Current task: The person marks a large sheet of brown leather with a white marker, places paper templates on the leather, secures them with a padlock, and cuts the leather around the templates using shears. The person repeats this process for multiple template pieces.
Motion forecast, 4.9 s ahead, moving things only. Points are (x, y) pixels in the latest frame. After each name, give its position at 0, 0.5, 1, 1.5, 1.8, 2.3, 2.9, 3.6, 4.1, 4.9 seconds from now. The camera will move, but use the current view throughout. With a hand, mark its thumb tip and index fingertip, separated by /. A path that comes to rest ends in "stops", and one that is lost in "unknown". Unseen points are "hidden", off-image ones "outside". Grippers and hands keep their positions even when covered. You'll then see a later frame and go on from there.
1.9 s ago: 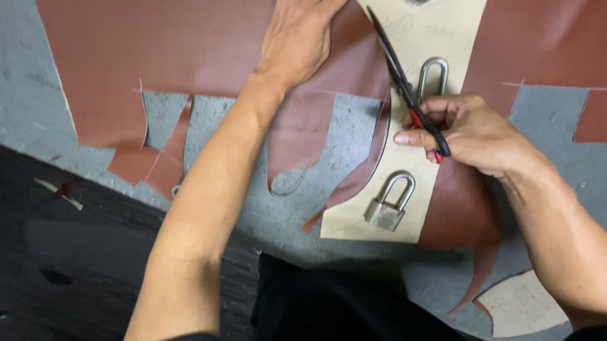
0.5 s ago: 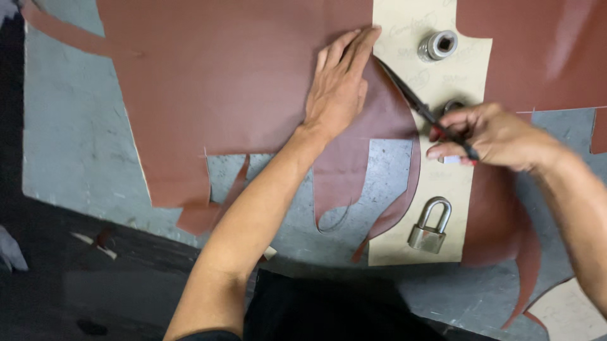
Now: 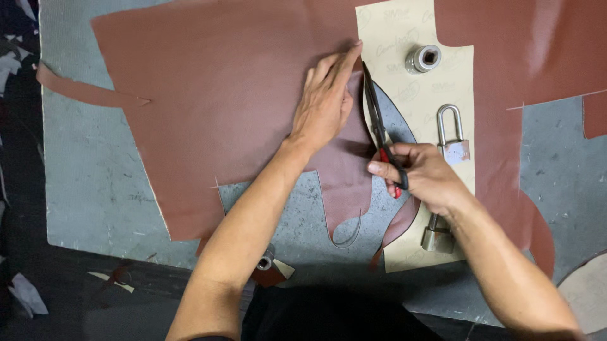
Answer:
black shears with red and black handles: (379, 133) (371, 114) (368, 88) (366, 59) (362, 29) (490, 158) (477, 301) (468, 271) (471, 249) (470, 248)
brown leather piece with a thin tail: (232, 109) (232, 107) (228, 105) (226, 101) (227, 103) (219, 97) (269, 126) stops
left hand: (342, 96)/(356, 43) (340, 91)/(333, 37) (341, 95)/(334, 41) (346, 95)/(331, 38) (340, 89)/(329, 37) (307, 74)/(300, 23) (466, 205)/(476, 179) (459, 259)/(471, 212) (463, 198)/(478, 160) (449, 199)/(472, 153)
right hand: (372, 168)/(373, 166) (356, 150)/(360, 148) (354, 126)/(358, 123) (352, 94)/(356, 100) (343, 64)/(351, 70) (467, 201)/(469, 187) outside/(474, 325) (460, 315)/(459, 296) (463, 292)/(465, 274) (458, 290)/(465, 273)

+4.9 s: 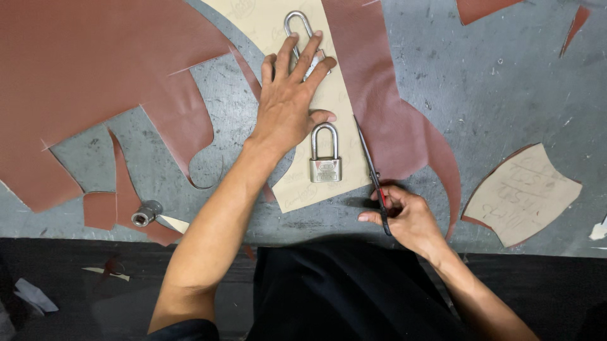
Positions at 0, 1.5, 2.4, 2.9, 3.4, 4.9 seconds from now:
black shears with red and black handles: (374, 175) (363, 139) (354, 103) (347, 78) (340, 54) (339, 10)
left hand: (332, 123)/(334, 64) (334, 122)/(324, 62) (307, 20)/outside (305, 14)/outside (303, 13)/outside outside
right hand: (361, 220)/(374, 203) (352, 184)/(366, 176) (344, 152)/(355, 143) (335, 128)/(347, 121) (329, 105)/(340, 100) (350, 55)/(351, 61)

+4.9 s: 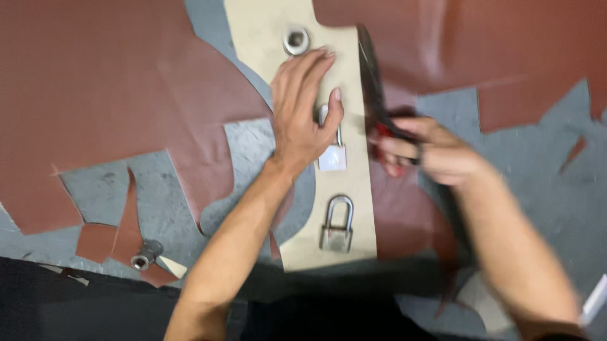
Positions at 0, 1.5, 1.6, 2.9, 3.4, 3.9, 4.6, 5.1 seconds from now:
black shears with red and black handles: (377, 104) (411, 36) (406, 37) (375, 73) (355, 83) (342, 84) (331, 70) (324, 48)
left hand: (337, 89)/(329, 52) (311, 43)/(299, 6) (310, 44)/(300, 6) (305, 46)/(305, 6) (307, 40)/(305, 4) (307, 36)/outside (306, 38)/outside (306, 35)/outside
right hand: (381, 147)/(379, 148) (454, 74)/(444, 50) (450, 76)/(439, 50) (387, 124)/(391, 109) (351, 133)/(360, 123) (326, 132)/(339, 126) (312, 116)/(326, 114) (305, 94)/(320, 95)

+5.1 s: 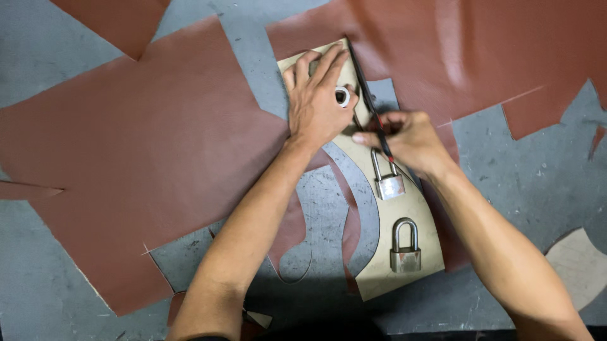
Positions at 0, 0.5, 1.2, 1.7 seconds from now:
black shears with red and black handles: (368, 99) (362, 84) (360, 67) (443, 58)
large brown leather sheet: (457, 52) (457, 52) (457, 52) (582, 36)
left hand: (349, 92)/(343, 51) (350, 91)/(342, 52) (344, 98)/(345, 58) (359, 89)/(350, 67)
right hand: (358, 140)/(369, 137) (351, 125)/(360, 123) (349, 105)/(359, 100) (430, 95)/(433, 92)

